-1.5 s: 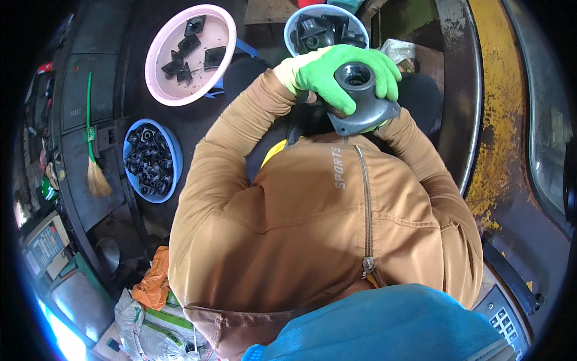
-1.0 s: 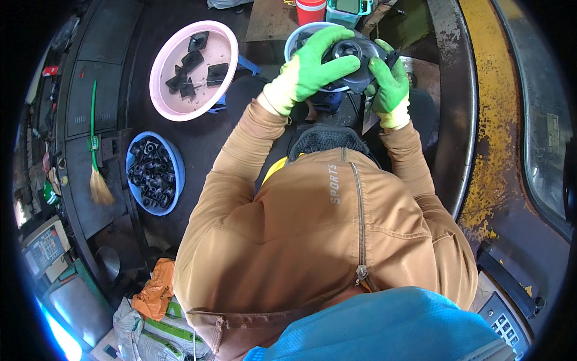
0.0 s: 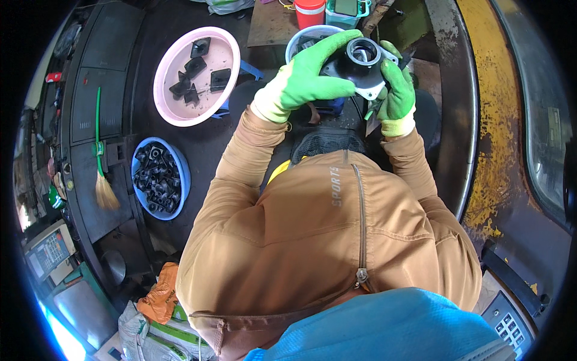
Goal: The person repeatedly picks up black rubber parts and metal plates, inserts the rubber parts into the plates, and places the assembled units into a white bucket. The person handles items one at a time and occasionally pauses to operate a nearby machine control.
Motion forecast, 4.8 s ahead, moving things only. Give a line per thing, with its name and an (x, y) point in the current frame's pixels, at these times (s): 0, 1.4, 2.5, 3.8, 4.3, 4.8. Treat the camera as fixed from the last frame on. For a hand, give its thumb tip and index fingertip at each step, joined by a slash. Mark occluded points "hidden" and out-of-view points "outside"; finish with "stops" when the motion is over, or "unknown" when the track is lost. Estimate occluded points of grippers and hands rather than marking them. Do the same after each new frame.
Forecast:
black plastic horn with square flange: (362, 66) (342, 57) (193, 113) hidden hidden hidden
small trimming knife with dark and green handle: (389, 83) (386, 62) (385, 82) (407, 77) (398, 77) (393, 75)
left hand: (353, 91)/(359, 37) (355, 77)/(344, 43) (190, 127)/(190, 115) (216, 78)/(226, 66) (320, 45)/(301, 36) (312, 50)/(303, 34)
right hand: (386, 63)/(381, 44) (368, 59)/(364, 49) (374, 48)/(362, 49) (409, 56)/(397, 56) (402, 58)/(390, 57) (396, 56)/(384, 56)

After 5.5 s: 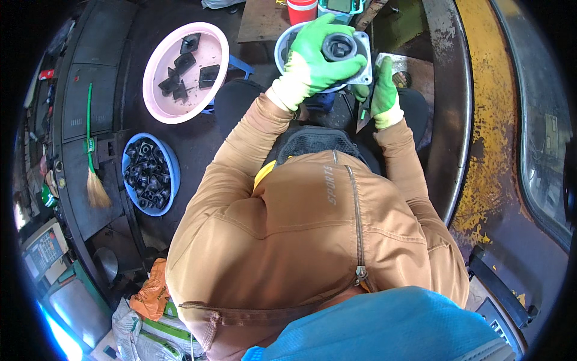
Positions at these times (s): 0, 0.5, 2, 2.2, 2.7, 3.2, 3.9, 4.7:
black plastic horn with square flange: (345, 54) (360, 72) (358, 76) (356, 77) (352, 82) (346, 115) (352, 80) (344, 86)
left hand: (355, 60)/(348, 31) (378, 85)/(362, 56) (374, 89)/(364, 57) (368, 92)/(368, 61) (358, 96)/(367, 67) (342, 134)/(366, 118) (367, 97)/(363, 65) (340, 113)/(370, 79)
right hand: (385, 58)/(359, 58) (347, 72)/(354, 53) (338, 81)/(350, 57) (338, 91)/(344, 62) (346, 91)/(338, 62) (342, 115)/(332, 91) (331, 85)/(338, 60) (326, 109)/(322, 69)

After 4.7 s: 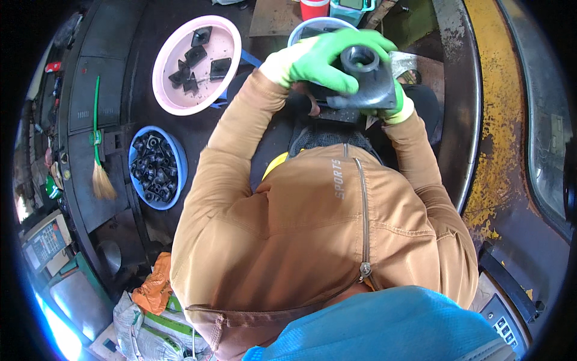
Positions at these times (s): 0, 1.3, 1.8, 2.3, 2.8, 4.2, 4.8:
black plastic horn with square flange: (362, 76) (286, 16) (214, 52) (189, 168) hidden hidden hidden
small trimming knife with dark and green handle: hidden (381, 51) (355, 46) hidden hidden (303, 94) (290, 84)
left hand: (358, 102)/(387, 71) (327, 32)/(320, 19) (208, 58)/(212, 51) (194, 165)/(189, 169) (221, 92)/(219, 78) (306, 70)/(311, 81) (287, 61)/(293, 71)
right hand: (342, 100)/(338, 61) (389, 41)/(364, 48) (346, 48)/(351, 42) (358, 56)/(356, 59) (312, 57)/(312, 51) unknown

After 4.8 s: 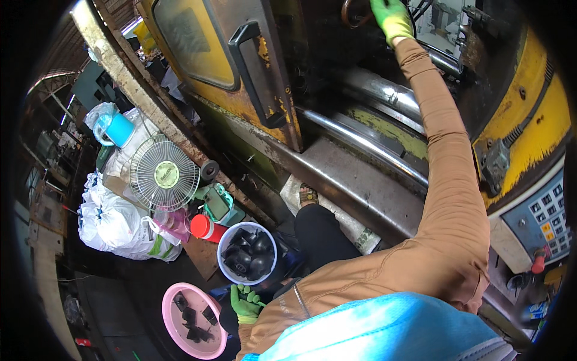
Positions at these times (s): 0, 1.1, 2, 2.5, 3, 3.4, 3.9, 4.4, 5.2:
black plastic horn with square flange: hidden (368, 2) (197, 248) (204, 317) (212, 312) stops
small trimming knife with dark and green handle: (247, 296) (244, 227) (189, 290) (201, 292) (210, 292) hidden hidden hidden hidden
yellow sliding machine door with window: (218, 61) (218, 61) (224, 80) (226, 133) (286, 107) (343, 112) (330, 131) (317, 116) (317, 116)
left hand: (231, 286)/(240, 289) (256, 223)/(262, 213) (186, 280)/(195, 279) (199, 325)/(203, 325) (192, 290)/(193, 284) (273, 272)/(282, 273) (266, 281)/(268, 284) stops
right hand: (367, 0)/outside (381, 10)/(379, 3) (260, 64)/(260, 65) (296, 125)/(310, 109) (365, 39)/(377, 29) (398, 62)/(402, 51) (401, 90)/(410, 75) (382, 87)/(400, 47) (382, 89)/(400, 49)

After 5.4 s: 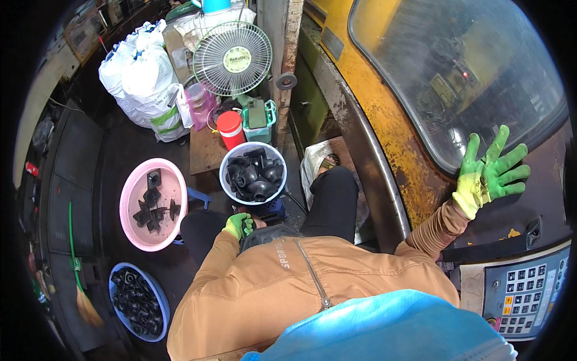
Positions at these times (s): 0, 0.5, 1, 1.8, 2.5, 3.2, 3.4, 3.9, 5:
black plastic horn with square flange: hidden hidden hidden hidden (244, 180) (257, 137) (250, 138) (258, 142) (256, 166)
small trimming knife with dark and green handle: hidden hidden hidden (248, 140) (287, 141) (283, 128) hidden hidden hidden
left hand: (246, 213)/(250, 216) (245, 213)/(249, 216) (230, 205)/(235, 205) (247, 143)/(247, 130) (247, 186)/(242, 175) (266, 137)/(255, 123) (255, 137)/(244, 126) (267, 143)/(250, 132) (261, 175)/(267, 149)
right hand: (473, 134)/(503, 123) (473, 133)/(504, 123) (473, 134)/(505, 124) (323, 128)/(324, 110) (278, 125)/(275, 126) (280, 119)/(270, 126) (267, 144)/(263, 146) (261, 154)/(258, 141) (271, 166)/(263, 156)

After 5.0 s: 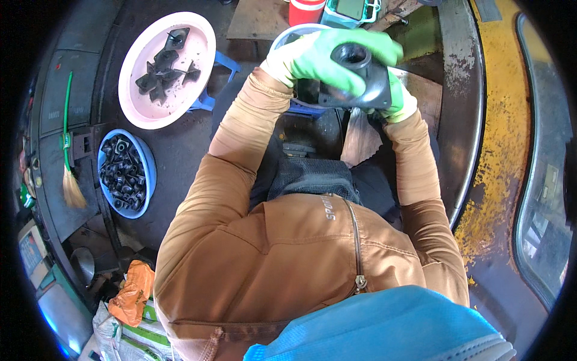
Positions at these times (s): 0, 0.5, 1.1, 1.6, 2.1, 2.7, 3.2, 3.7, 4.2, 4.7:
black plastic horn with square flange: (355, 75) (371, 53) (364, 85) (371, 52) (367, 56) (362, 95) (374, 57) (375, 67) (363, 82) (313, 18)
left hand: (360, 94)/(383, 60) (381, 68)/(378, 36) (367, 107)/(385, 80) (385, 72)/(381, 38) (378, 72)/(377, 41) (358, 116)/(391, 79) (384, 59)/(369, 31) (383, 86)/(386, 45) (368, 104)/(385, 72) (308, 24)/(340, 12)
right hand: (358, 76)/(351, 56) (355, 62)/(362, 43) (359, 98)/(351, 73) (353, 64)/(361, 42) (358, 77)/(358, 60) (357, 93)/(356, 65) (356, 68)/(361, 50) (354, 68)/(360, 49) (352, 102)/(349, 73) (377, 61)/(359, 65)

